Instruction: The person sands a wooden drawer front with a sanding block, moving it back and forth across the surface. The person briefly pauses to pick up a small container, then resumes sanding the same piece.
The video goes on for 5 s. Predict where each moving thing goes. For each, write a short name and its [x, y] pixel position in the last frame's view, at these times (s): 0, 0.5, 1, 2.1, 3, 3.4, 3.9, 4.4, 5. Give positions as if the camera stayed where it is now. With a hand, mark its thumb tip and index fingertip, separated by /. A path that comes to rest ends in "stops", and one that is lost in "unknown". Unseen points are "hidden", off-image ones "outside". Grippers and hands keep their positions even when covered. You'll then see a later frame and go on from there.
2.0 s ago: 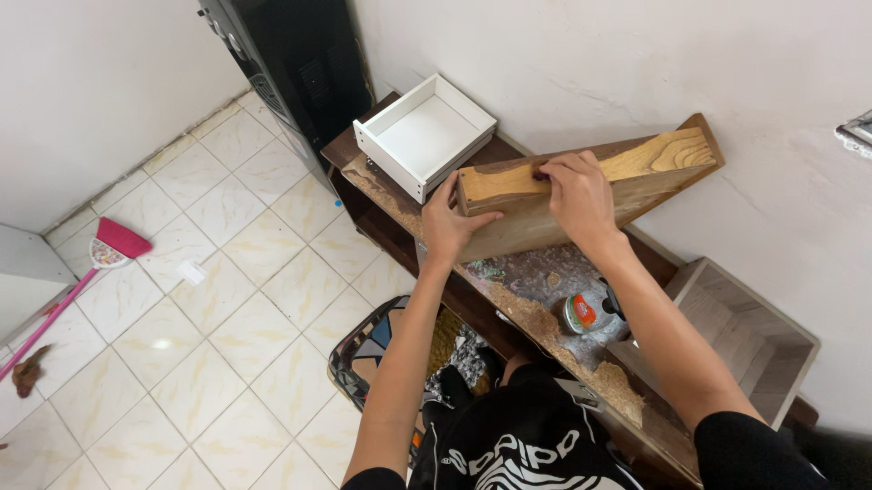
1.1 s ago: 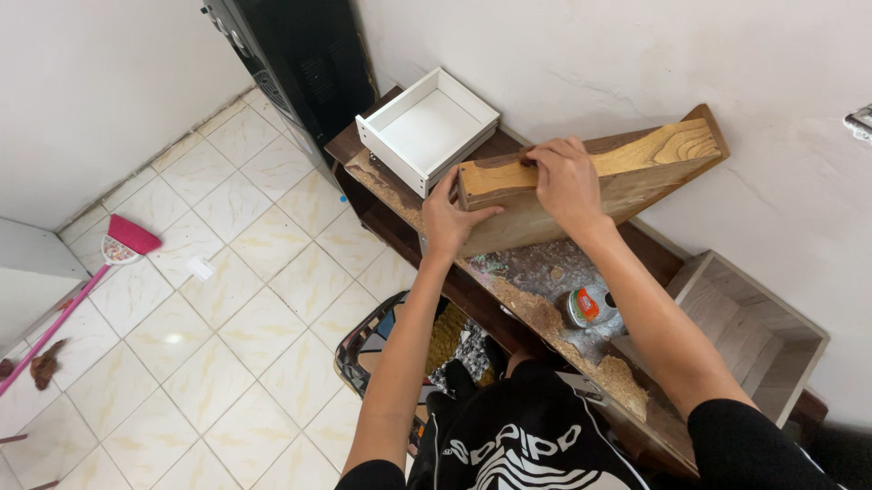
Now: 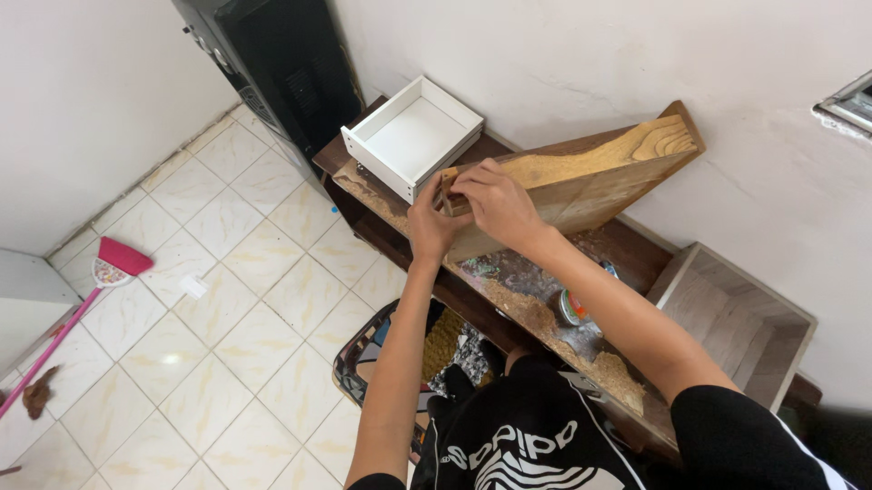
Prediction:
dark red patterned rag: [454, 195] [508, 162] [508, 186] [486, 153] [458, 161] [513, 175] [459, 176] [528, 150] [514, 175]
right hand: [474, 194]/[461, 188] [520, 160]/[509, 155] [522, 190]/[510, 184] [497, 151]/[485, 148] [472, 160]/[461, 158] [529, 180]/[517, 174] [480, 182]/[467, 176] [542, 155]/[532, 150] [532, 181]/[519, 174]

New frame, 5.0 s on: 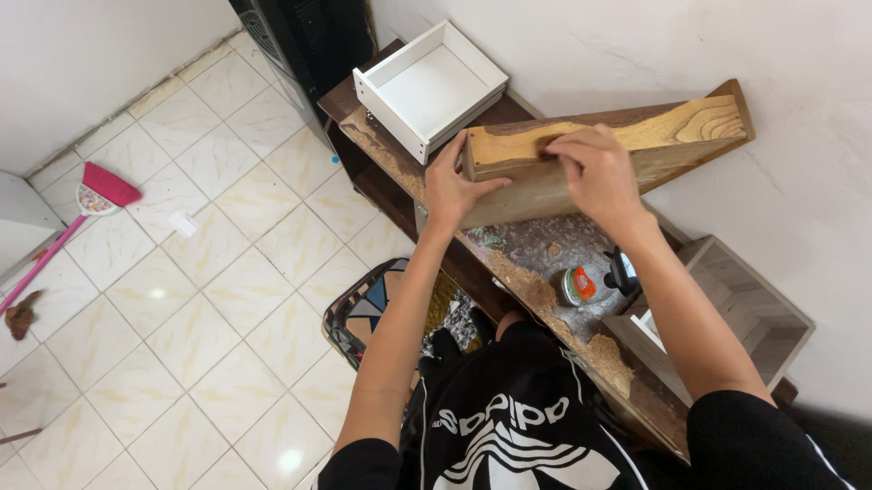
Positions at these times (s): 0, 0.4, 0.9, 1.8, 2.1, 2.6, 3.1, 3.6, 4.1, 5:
dark red patterned rag: [546, 147] [490, 133] [559, 138] [519, 123] [488, 168] [525, 126] [554, 136] [487, 161] [498, 126] [477, 144]
right hand: [565, 156]/[553, 147] [504, 134]/[492, 127] [575, 143]/[562, 134] [537, 125]/[522, 119] [508, 174]/[495, 167] [542, 133]/[531, 125] [567, 147]/[558, 138] [508, 166]/[494, 158] [515, 129]/[503, 124] [495, 150]/[483, 143]

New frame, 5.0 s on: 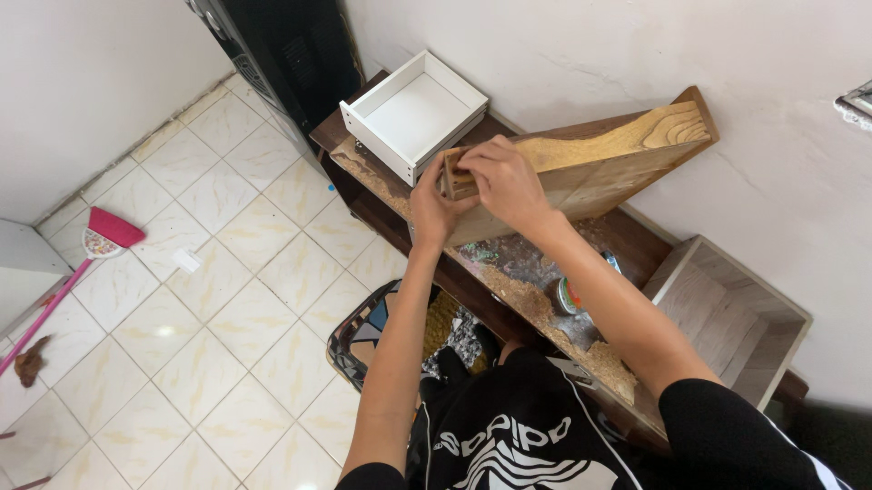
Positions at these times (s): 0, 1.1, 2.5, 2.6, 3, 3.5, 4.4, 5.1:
dark red patterned rag: [459, 165] [513, 173] [463, 175] [480, 178] [508, 142] [532, 175] [559, 154] [487, 178]
right hand: [477, 169]/[465, 163] [532, 177]/[519, 171] [481, 181]/[468, 172] [499, 188]/[486, 180] [523, 150]/[512, 142] [547, 184]/[535, 176] [576, 159]/[566, 153] [505, 183]/[494, 179]

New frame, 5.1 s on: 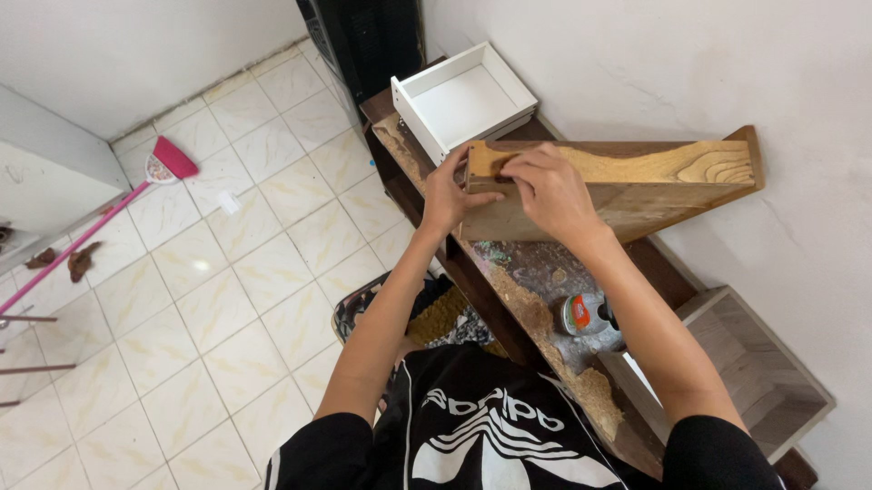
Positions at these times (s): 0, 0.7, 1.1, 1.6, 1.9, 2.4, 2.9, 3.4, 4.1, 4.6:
dark red patterned rag: [501, 169] [488, 144] [534, 160] [477, 159] [549, 166] [470, 150] [559, 150] [497, 174] [472, 150] [561, 147]
left hand: [502, 200]/[477, 141] [507, 197]/[470, 130] [505, 194]/[472, 129] [493, 168]/[473, 125] [496, 197]/[467, 134] [493, 169]/[476, 136] [504, 195]/[472, 131] [495, 196]/[468, 135] [491, 175]/[474, 137] [501, 200]/[469, 135]
right hand: [519, 177]/[508, 171] [503, 147]/[492, 144] [552, 161]/[542, 157] [494, 164]/[481, 160] [566, 170]/[553, 165] [489, 156]/[478, 153] [575, 154]/[564, 147] [516, 183]/[503, 175] [490, 158]/[477, 151] [580, 159]/[567, 149]

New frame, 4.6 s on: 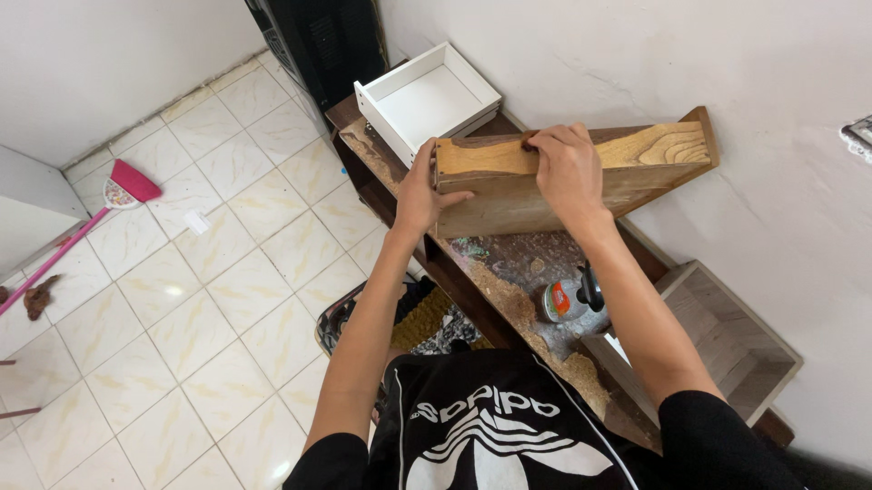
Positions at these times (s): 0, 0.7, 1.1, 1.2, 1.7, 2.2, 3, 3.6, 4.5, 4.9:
dark red patterned rag: [529, 142] [534, 156] [490, 132] [450, 141] [521, 149] [439, 148] [447, 135] [529, 134] [530, 138] [445, 165]
left hand: [475, 198]/[436, 136] [472, 194]/[435, 132] [470, 194]/[434, 131] [466, 195]/[434, 135] [473, 197]/[434, 133] [463, 190]/[433, 133] [455, 174]/[433, 132] [473, 193]/[434, 131] [472, 196]/[434, 134] [459, 176]/[435, 135]
right hand: [548, 152]/[535, 143] [548, 165]/[537, 158] [503, 136]/[490, 131] [465, 143]/[453, 142] [537, 155]/[527, 148] [456, 154]/[445, 148] [462, 139]/[453, 133] [543, 138]/[534, 131] [540, 141]/[531, 135] [464, 175]/[452, 169]

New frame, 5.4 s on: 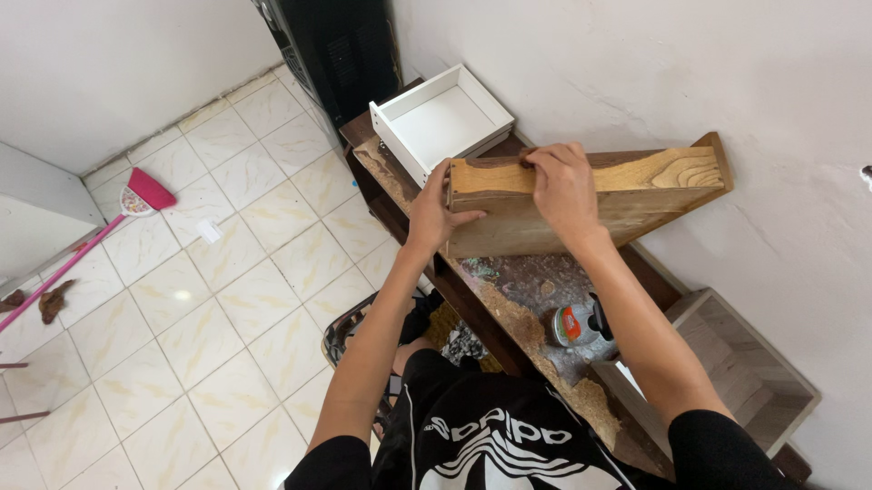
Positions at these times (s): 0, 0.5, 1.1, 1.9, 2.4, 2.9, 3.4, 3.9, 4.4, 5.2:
dark red patterned rag: [526, 158] [498, 190] [465, 164] [611, 222] [642, 249] [663, 278] [656, 281] [619, 275] [604, 286] [612, 293]
clear spray bottle with black trigger: [575, 323] [575, 323] [575, 323] [575, 323] [575, 323] [597, 326] [573, 310] [537, 295] [547, 299] [551, 308]
left hand: [487, 219]/[455, 159] [489, 217]/[456, 156] [488, 216]/[453, 160] [494, 226]/[456, 169] [501, 275]/[455, 243] [620, 358]/[602, 289] [612, 320]/[593, 280] [574, 301]/[573, 277] [580, 309]/[574, 279] [582, 325]/[581, 285]
right hand: [536, 157]/[527, 154] [512, 201]/[503, 193] [481, 171]/[470, 165] [621, 211]/[617, 197] [647, 242]/[648, 227] [667, 268]/[671, 258] [657, 275]/[664, 258] [627, 270]/[630, 256] [612, 287]/[619, 268] [621, 296]/[630, 277]

